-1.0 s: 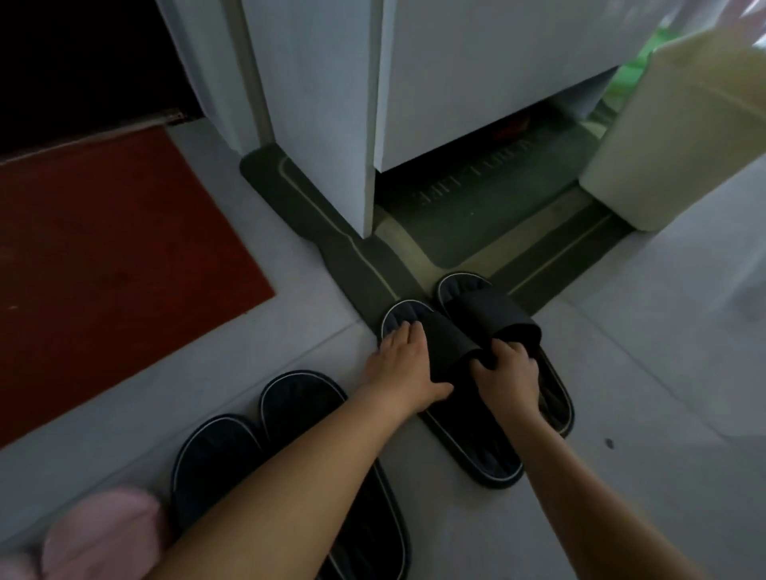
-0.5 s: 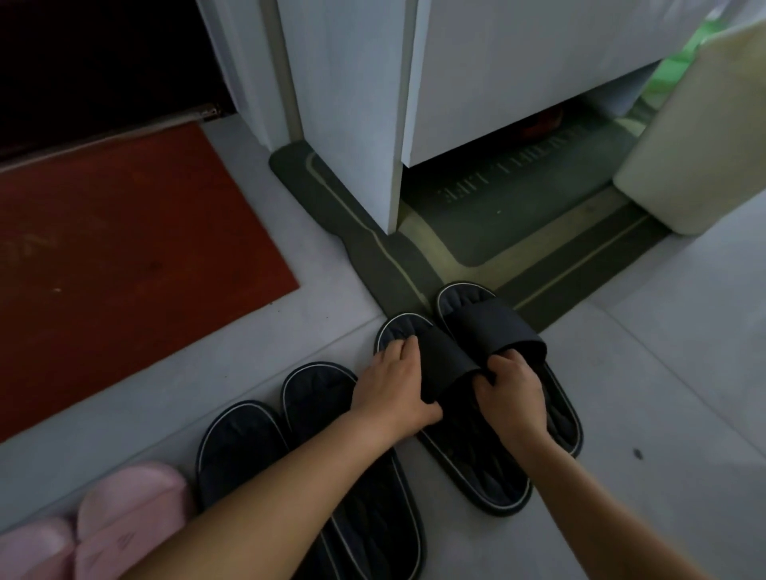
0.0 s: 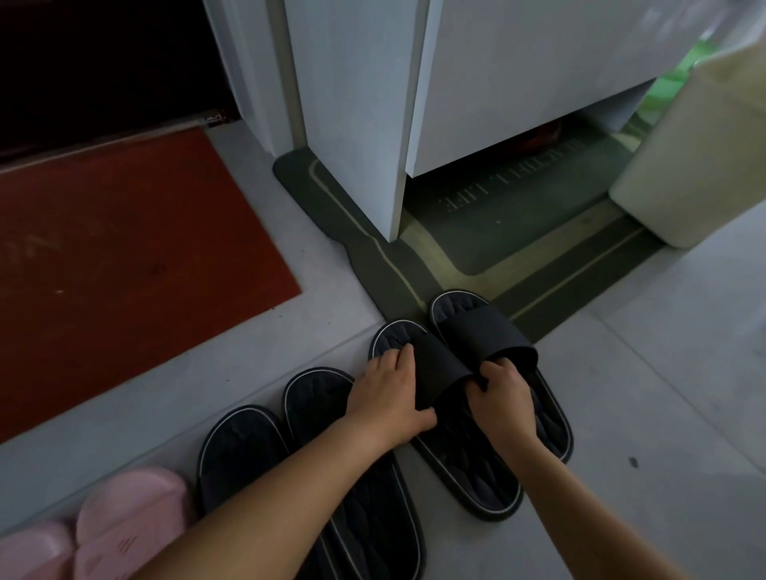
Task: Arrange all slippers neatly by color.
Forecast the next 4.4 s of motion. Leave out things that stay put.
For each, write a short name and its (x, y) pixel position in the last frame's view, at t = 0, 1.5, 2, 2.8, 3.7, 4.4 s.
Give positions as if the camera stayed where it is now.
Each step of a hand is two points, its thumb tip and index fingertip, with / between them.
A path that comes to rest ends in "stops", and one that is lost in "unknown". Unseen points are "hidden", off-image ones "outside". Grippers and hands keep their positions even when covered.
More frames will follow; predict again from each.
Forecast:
black slipper with white trim: (446, 419) (416, 370) stops
pink slipper: (33, 556) outside outside outside outside outside
pink slipper: (129, 530) (129, 530) (129, 530) outside outside outside
left hand: (437, 405)/(410, 334) outside/(84, 516) outside/(73, 543) outside outside outside/(18, 569)
right hand: (471, 379)/(477, 389) (272, 530)/(213, 442) (324, 492)/(245, 422) outside/(11, 566) outside/(23, 560) outside/(94, 521)

